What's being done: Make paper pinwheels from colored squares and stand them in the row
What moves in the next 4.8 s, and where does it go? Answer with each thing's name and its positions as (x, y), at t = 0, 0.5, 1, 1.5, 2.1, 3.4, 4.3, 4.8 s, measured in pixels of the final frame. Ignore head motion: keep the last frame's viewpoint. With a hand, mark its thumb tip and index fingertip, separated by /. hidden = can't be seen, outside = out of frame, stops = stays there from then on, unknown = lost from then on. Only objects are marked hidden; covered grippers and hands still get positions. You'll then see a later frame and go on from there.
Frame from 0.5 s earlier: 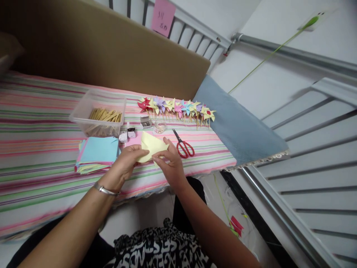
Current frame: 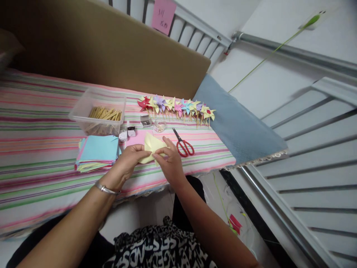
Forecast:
yellow paper pinwheel: (152, 148) (152, 149) (156, 157) (157, 158) (157, 152) (147, 149) (149, 151) (149, 152)
left hand: (154, 151)/(152, 152) (154, 154)/(151, 155) (153, 159)/(150, 161) (155, 161)/(151, 163) (156, 148)/(153, 147) (150, 147)/(147, 149) (152, 150)/(151, 149) (152, 152)/(150, 150)
right hand: (154, 154)/(154, 155) (154, 154)/(155, 155) (157, 155)/(159, 140) (157, 160)/(152, 143) (159, 149)/(162, 136) (153, 158)/(151, 157) (152, 151)/(154, 155) (153, 152)/(154, 153)

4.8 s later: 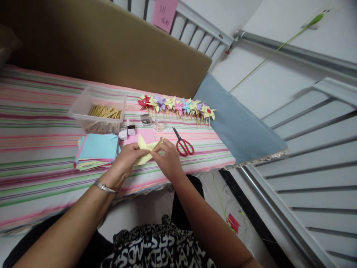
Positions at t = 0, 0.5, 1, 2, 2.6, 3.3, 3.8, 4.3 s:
yellow paper pinwheel: (149, 150) (152, 157) (155, 153) (144, 148) (147, 150) (148, 153) (148, 153) (149, 150)
left hand: (152, 151)/(150, 149) (155, 163)/(155, 162) (155, 153)/(146, 136) (147, 146)/(144, 145) (151, 150)/(151, 147) (153, 153)/(153, 150) (153, 153)/(154, 150) (152, 151)/(151, 149)
right hand: (153, 151)/(154, 152) (158, 160)/(151, 148) (158, 154)/(155, 142) (161, 161)/(153, 152) (153, 155)/(153, 155) (154, 154)/(154, 155) (154, 154)/(154, 155) (157, 150)/(159, 143)

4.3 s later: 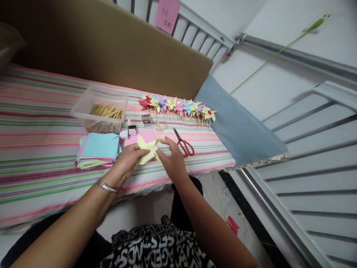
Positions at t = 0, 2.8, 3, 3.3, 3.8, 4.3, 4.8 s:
yellow paper pinwheel: (150, 150) (117, 116) (118, 114) (118, 113) (137, 123) stops
left hand: (153, 151)/(152, 149) (119, 116)/(115, 115) (120, 116)/(116, 116) (122, 115)/(117, 117) (139, 125)/(136, 125) stops
right hand: (158, 150)/(160, 143) (141, 122)/(143, 119) (142, 120)/(144, 119) (149, 121)/(147, 124) (154, 142)/(151, 143) (151, 143)/(148, 143) (156, 138)/(151, 138)

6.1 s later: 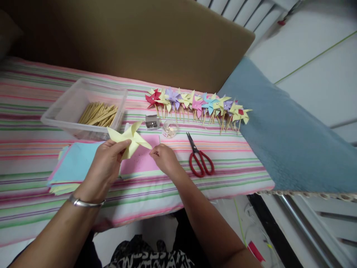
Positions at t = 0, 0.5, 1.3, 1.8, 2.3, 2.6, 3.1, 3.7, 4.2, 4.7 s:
yellow paper pinwheel: (131, 139) (132, 140) (132, 141) (134, 141) (138, 145) (142, 147) (143, 149) (144, 150) stops
left hand: (133, 141)/(129, 142) (134, 142)/(130, 143) (134, 142)/(131, 143) (136, 142)/(134, 142) (141, 145)/(139, 143) (147, 147)/(144, 147) (148, 148)/(146, 148) (148, 148)/(147, 147) stops
right hand: (154, 154)/(150, 158) (158, 150)/(152, 151) (158, 151)/(153, 149) (159, 149)/(155, 151) (155, 148)/(151, 150) stops

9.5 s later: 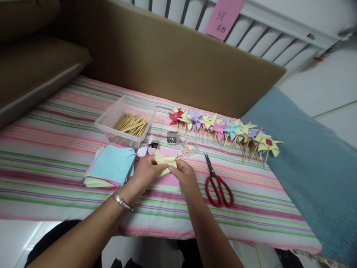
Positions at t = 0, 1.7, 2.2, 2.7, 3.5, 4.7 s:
yellow paper pinwheel: (167, 162) (123, 144) (127, 146) (128, 146) (154, 169) (179, 167)
wooden stick: hidden hidden hidden hidden (183, 151) (177, 158)
left hand: (171, 165)/(170, 162) (121, 145)/(129, 141) (124, 148)/(131, 146) (123, 148)/(137, 137) (157, 170)/(158, 165) (176, 164)/(178, 164)

